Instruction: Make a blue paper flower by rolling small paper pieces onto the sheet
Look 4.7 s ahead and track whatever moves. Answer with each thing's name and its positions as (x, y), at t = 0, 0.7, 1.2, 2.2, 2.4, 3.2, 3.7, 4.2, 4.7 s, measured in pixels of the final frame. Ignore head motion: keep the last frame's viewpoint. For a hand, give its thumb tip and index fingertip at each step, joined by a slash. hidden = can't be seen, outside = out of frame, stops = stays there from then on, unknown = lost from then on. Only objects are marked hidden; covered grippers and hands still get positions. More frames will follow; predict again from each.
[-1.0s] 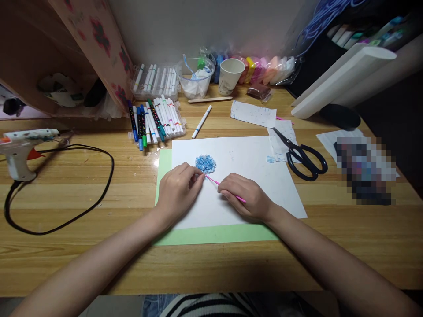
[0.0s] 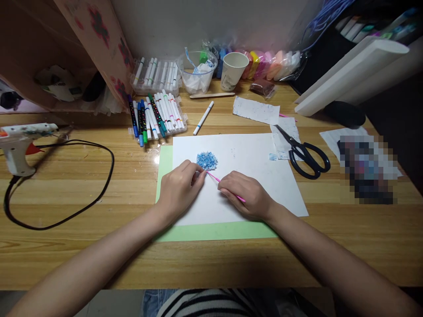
pink rolling tool: (226, 187) (226, 184) (227, 187) (227, 186) (227, 186) (231, 183) (235, 182) (231, 182) (229, 183)
left hand: (202, 173)/(200, 175) (202, 170)/(199, 174) (203, 172)/(201, 173) (202, 171)/(201, 172) (202, 171)/(200, 173) (205, 178)/(205, 178) (207, 184)/(209, 179) (199, 173)/(197, 177) (205, 174)/(200, 180)
right hand: (222, 191)/(218, 195) (223, 189)/(218, 193) (226, 191)/(221, 196) (226, 189)/(222, 195) (226, 189)/(222, 195) (229, 186)/(223, 192) (235, 183)/(227, 191) (229, 184)/(223, 190) (229, 183)/(223, 191)

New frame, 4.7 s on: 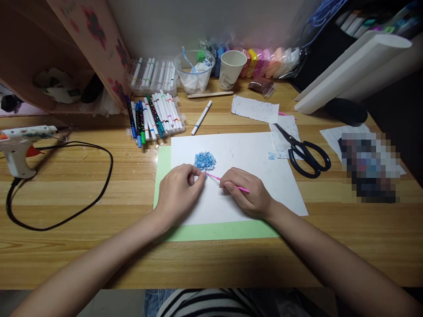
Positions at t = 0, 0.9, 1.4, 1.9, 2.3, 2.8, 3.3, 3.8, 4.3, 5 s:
pink rolling tool: (227, 183) (225, 181) (224, 180) (222, 176) (215, 160) (215, 161) (208, 151) (256, 139) (287, 143) (230, 171)
small blue paper piece: (204, 173) (205, 171) (204, 169) (205, 169) (202, 166) (203, 167) (200, 164) hidden hidden hidden
small blue paper piece: (272, 156) (272, 156) (272, 156) (272, 156) (272, 156) (272, 156) (272, 156) (272, 155) (273, 155) (215, 186)
left hand: (203, 174)/(199, 180) (202, 172)/(203, 174) (200, 171)/(200, 171) (189, 160)/(191, 162) (186, 162)/(191, 164) (186, 163)/(192, 165) (186, 163)/(192, 165) (187, 164)/(193, 167) (192, 164)/(194, 168) (216, 187)/(214, 187)
right hand: (227, 184)/(221, 192) (223, 184)/(218, 190) (221, 181)/(216, 188) (219, 175)/(214, 181) (202, 159)/(206, 166) (205, 166)/(207, 168) (197, 154)/(211, 165) (250, 138)/(240, 139) (280, 158)/(277, 157) (217, 189)/(223, 184)

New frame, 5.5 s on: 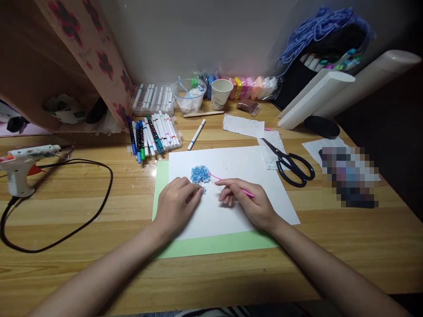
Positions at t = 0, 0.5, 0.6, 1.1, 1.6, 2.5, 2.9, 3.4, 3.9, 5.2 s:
pink rolling tool: (231, 185) (227, 187) (226, 187) (222, 187) (225, 189) (219, 192) (214, 188) (210, 193) (206, 186) (206, 190)
small blue paper piece: (204, 189) (203, 185) (202, 185) (202, 184) (201, 183) (200, 184) (201, 181) (200, 182) (198, 183) (197, 182)
left hand: (201, 191)/(201, 192) (199, 190)/(199, 190) (199, 190)/(198, 191) (199, 187)/(199, 187) (198, 184)/(198, 185) (198, 183)/(197, 185) (182, 173)/(186, 172) stops
right hand: (231, 186)/(216, 185) (227, 185)/(214, 191) (226, 185)/(214, 190) (224, 186)/(211, 190) (228, 187)/(215, 194) (219, 192)/(209, 196) (212, 188)/(205, 189) (210, 194)/(204, 195) (200, 185)/(206, 187) (205, 188)/(205, 188)

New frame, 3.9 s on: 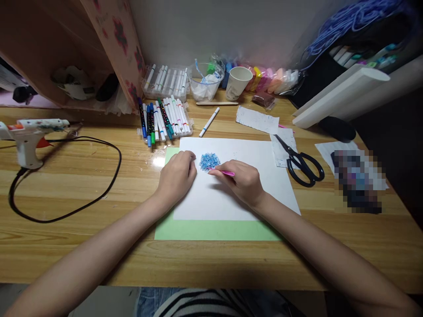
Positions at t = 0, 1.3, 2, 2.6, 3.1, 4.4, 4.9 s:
pink rolling tool: (223, 173) (222, 177) (222, 174) (221, 166) (239, 165) outside outside
left hand: (191, 163)/(194, 160) (192, 163)/(195, 160) (192, 163)/(195, 160) (192, 163)/(195, 160) (191, 163)/(195, 161) (261, 153)/(259, 152) (276, 144)/(272, 135)
right hand: (211, 173)/(216, 176) (217, 177)/(216, 177) (216, 172)/(219, 177) (213, 162)/(224, 174) (226, 163)/(235, 175) (279, 153)/(283, 156) (302, 162)/(307, 162)

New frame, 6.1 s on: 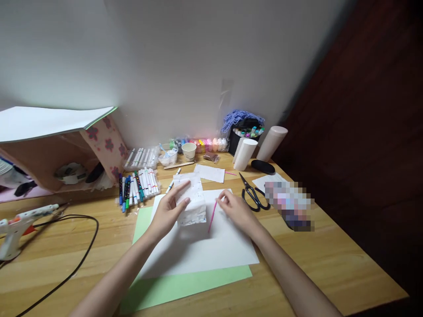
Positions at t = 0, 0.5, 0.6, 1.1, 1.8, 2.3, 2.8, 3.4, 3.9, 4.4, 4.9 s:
white marker with blue tip: (171, 185) (171, 185) (171, 185) (176, 181) (225, 214) (289, 197) (240, 202) (219, 221) (223, 216) (219, 224) (224, 218)
white tissue with blue-marked edge: (190, 199) (211, 217) (214, 202) (214, 197) (200, 204) (200, 204) (208, 205) (191, 195) stops
left hand: (190, 198)/(189, 182) (203, 214)/(207, 200) (204, 211)/(210, 197) (168, 185)/(170, 187) (211, 229)/(210, 234) (195, 216)/(190, 235) (200, 188)/(195, 191) (198, 226)/(199, 215) stops
right hand: (219, 199)/(222, 202) (228, 202)/(225, 200) (234, 198)/(231, 196) (210, 214)/(207, 196) (212, 206)/(209, 216) (278, 186)/(277, 180) (230, 198)/(231, 198) (220, 226)/(210, 219) (225, 221)/(216, 213) (223, 230)/(211, 223) (225, 223)/(216, 216)

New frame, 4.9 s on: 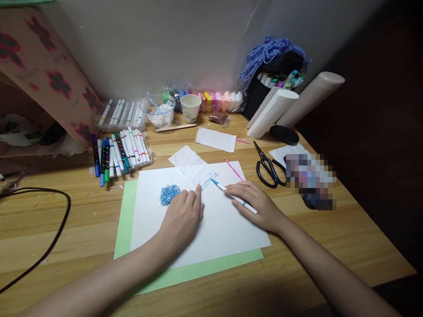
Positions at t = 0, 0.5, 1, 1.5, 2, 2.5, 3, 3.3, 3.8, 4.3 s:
white marker with blue tip: (234, 196) (233, 197) (231, 200) (220, 206) (233, 199) (225, 202) (221, 205) (212, 205) (233, 197) (215, 205)
left hand: (201, 203)/(200, 188) (201, 204)/(200, 186) (199, 208)/(201, 190) (198, 208)/(196, 191) (197, 208)/(195, 191) (199, 212)/(196, 193) stops
right hand: (235, 201)/(224, 193) (235, 204)/(223, 195) (233, 207)/(222, 198) (221, 213)/(210, 205) (234, 204)/(224, 196) (227, 209)/(216, 202) (224, 212)/(211, 203) (216, 213)/(203, 205) (235, 204)/(224, 196) (220, 211)/(206, 204)

